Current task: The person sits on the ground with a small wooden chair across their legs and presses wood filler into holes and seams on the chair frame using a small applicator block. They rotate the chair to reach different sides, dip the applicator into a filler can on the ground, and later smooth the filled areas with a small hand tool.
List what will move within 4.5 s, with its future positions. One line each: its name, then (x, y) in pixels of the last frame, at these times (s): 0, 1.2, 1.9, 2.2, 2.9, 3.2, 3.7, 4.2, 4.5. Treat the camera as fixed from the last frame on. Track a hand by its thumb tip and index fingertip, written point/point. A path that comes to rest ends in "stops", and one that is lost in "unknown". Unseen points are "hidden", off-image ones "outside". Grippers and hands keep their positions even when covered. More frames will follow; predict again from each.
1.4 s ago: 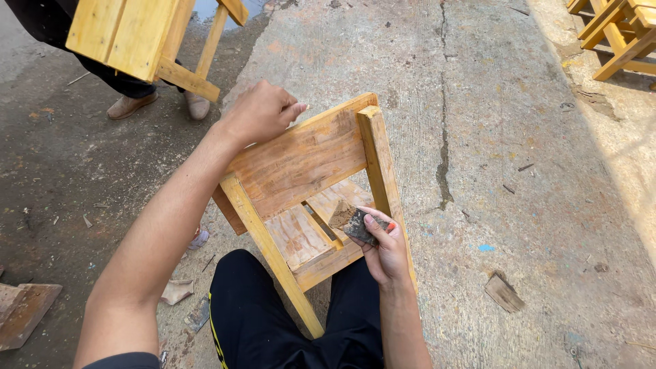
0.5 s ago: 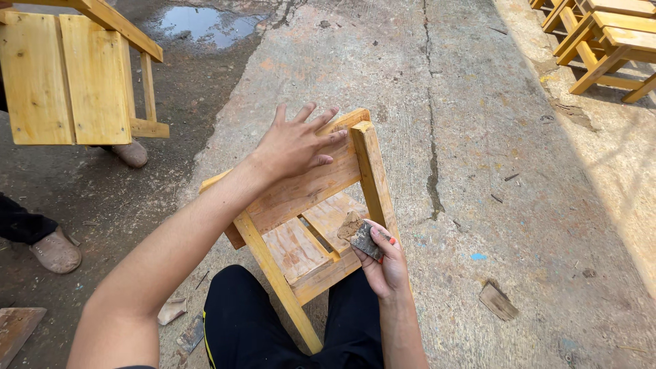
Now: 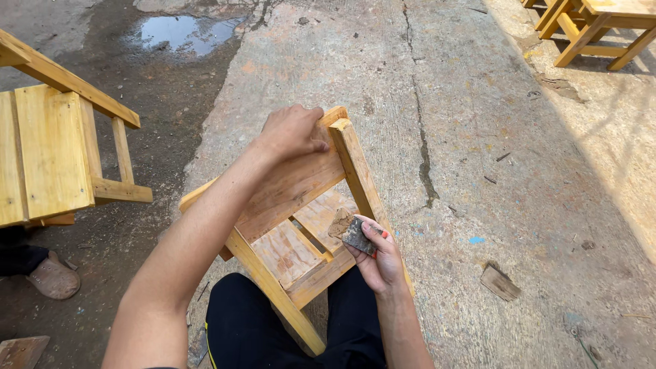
small wooden chair with filler patches: (297, 213) (304, 213) (315, 202) (316, 204) (297, 219) stops
putty scraper with red edge: (354, 232) (330, 142) (369, 126) (395, 145) (419, 186) (412, 192) (396, 226) (384, 240) (377, 229)
left hand: (329, 147)/(317, 121) (299, 143)/(289, 145) (332, 116)/(329, 114) (322, 123)/(330, 121) (222, 220)/(212, 213) (185, 330)/(176, 326) outside (191, 321)/(185, 321) (172, 277)/(164, 275)
right hand: (369, 225)/(357, 216) (326, 158)/(322, 142) (374, 119)/(369, 114) (402, 139)/(396, 132) (431, 177)/(423, 169) (427, 183)/(415, 177) (408, 215)/(397, 210) (398, 233)/(387, 227) (391, 220)/(380, 215)

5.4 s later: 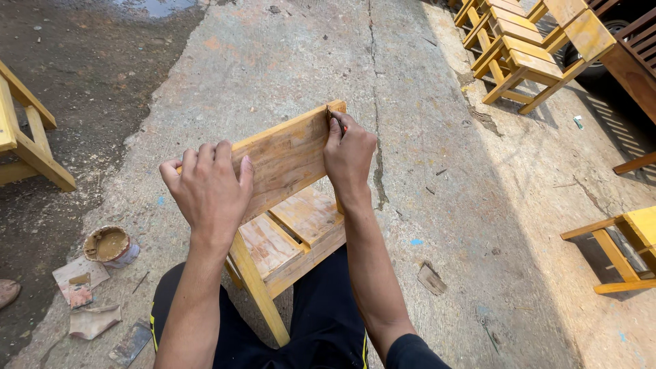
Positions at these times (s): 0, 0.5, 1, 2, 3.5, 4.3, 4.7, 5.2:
small wooden chair with filler patches: (279, 203) (281, 205) (270, 197) (261, 204) (283, 194) (268, 199) stops
putty scraper with red edge: (334, 118) (296, 162) (326, 202) (336, 233) (352, 227) (351, 235) (351, 242) (360, 247)
left hand: (246, 158)/(227, 148) (246, 160)/(228, 152) (305, 140)/(289, 115) (299, 118)/(273, 127) (314, 118)/(299, 115) (307, 138)/(290, 113) (299, 125)/(277, 106) (241, 91)/(222, 99)
right hand: (334, 118)/(334, 110) (300, 162)/(295, 151) (338, 197)/(329, 190) (350, 232)/(341, 223) (362, 223)/(355, 215) (366, 230)/(354, 222) (367, 237)/(354, 228) (377, 243)/(365, 234)

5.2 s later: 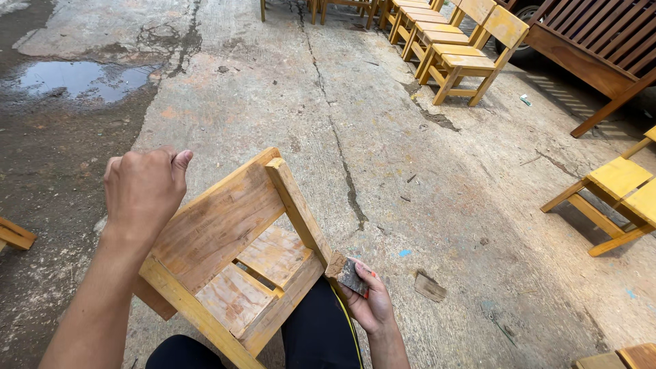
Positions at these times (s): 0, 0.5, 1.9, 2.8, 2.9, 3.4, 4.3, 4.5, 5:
putty scraper with red edge: (346, 274) (347, 270) (145, 297) (144, 317) (146, 317) (146, 306) (151, 296) (152, 305) (150, 304)
left hand: (190, 158)/(174, 169) (154, 261)/(129, 249) outside outside outside outside outside stops
right hand: (362, 265)/(349, 259) (360, 260)/(347, 256) (141, 292)/(143, 285) (137, 316)/(143, 313) (141, 314)/(143, 311) (141, 309)/(142, 306) (148, 296)/(149, 294) (146, 297)/(143, 296) (144, 300)/(143, 299)

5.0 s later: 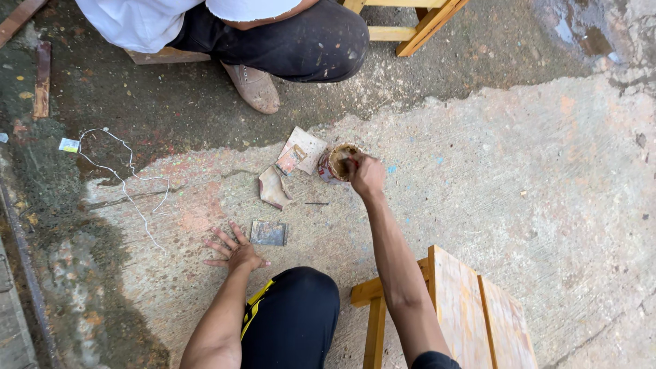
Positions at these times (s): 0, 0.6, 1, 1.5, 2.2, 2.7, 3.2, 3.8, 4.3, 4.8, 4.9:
putty scraper with red edge: (348, 164) (353, 160) (356, 162) (362, 161) (369, 163) stops
right hand: (352, 158)/(352, 156) (358, 157)/(358, 157) (363, 158)/(364, 158) (366, 158)/(367, 160) (373, 163)/(374, 166) (372, 163)/(375, 164) (380, 160)/(379, 166) (372, 162)/(373, 162) (380, 159)/(381, 164) (387, 156)/(385, 158) (387, 157)/(386, 159)

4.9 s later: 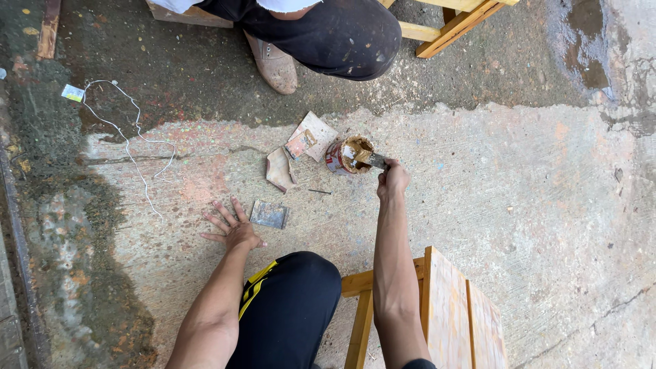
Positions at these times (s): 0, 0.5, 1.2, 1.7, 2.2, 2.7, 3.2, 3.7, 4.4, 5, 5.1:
small wooden chair with filler patches: (449, 312) (449, 312) (449, 312) (449, 312) (442, 312) (380, 256) (369, 241) (368, 247) (347, 249) (312, 260) (311, 261)
putty scraper with red edge: (373, 160) (379, 167) (377, 167) (392, 197) (628, 317) outside outside outside outside outside outside
left hand: (272, 241)/(231, 188) (273, 241)/(232, 187) (273, 237)/(231, 184) (251, 171)/(237, 160) (546, 296)/(549, 266) (525, 304)/(491, 266) (495, 300)/(478, 261) (492, 300)/(470, 262) (495, 280)/(482, 244) (416, 282)/(395, 264) (422, 296)/(403, 273)
right hand: (388, 155)/(386, 157) (383, 163)/(381, 162) (369, 176)/(368, 173) (390, 206)/(390, 203) (592, 336)/(602, 344) outside outside outside outside outside outside

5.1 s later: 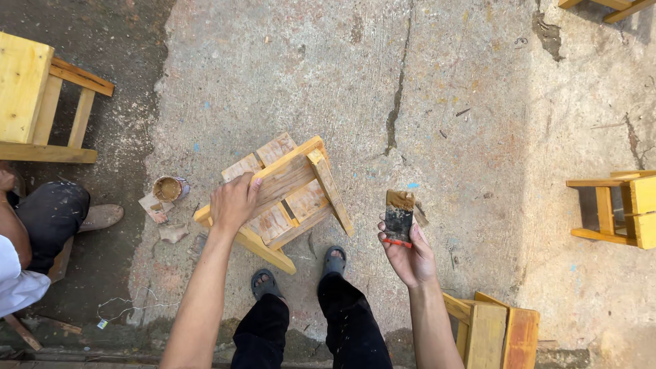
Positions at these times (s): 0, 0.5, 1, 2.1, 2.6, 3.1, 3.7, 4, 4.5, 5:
small wooden chair with filler patches: (280, 198) (261, 222) (266, 221) (290, 203) (293, 203) (290, 204) (286, 208) (284, 210) (271, 216) (257, 226)
putty scraper with red edge: (399, 218) (388, 170) (370, 168) (348, 121) (344, 121) (339, 121) (343, 128) (339, 126) (334, 137) (337, 146)
left hand: (262, 179)/(253, 179) (261, 172)/(250, 190) (263, 164)/(256, 181) (271, 139)/(265, 156) (270, 138)/(262, 149) (266, 140)/(258, 145) (266, 141)/(259, 154) (262, 145)/(256, 154) (252, 153)/(248, 163) (245, 160)/(240, 180)
right hand: (416, 224)/(395, 211) (402, 162)/(382, 163) (386, 154)/(376, 166) (361, 127)/(344, 121) (361, 127)/(340, 120) (353, 127)/(333, 122) (358, 134)/(337, 129) (353, 132)/(334, 126) (347, 143)/(328, 136) (351, 155)/(334, 145)

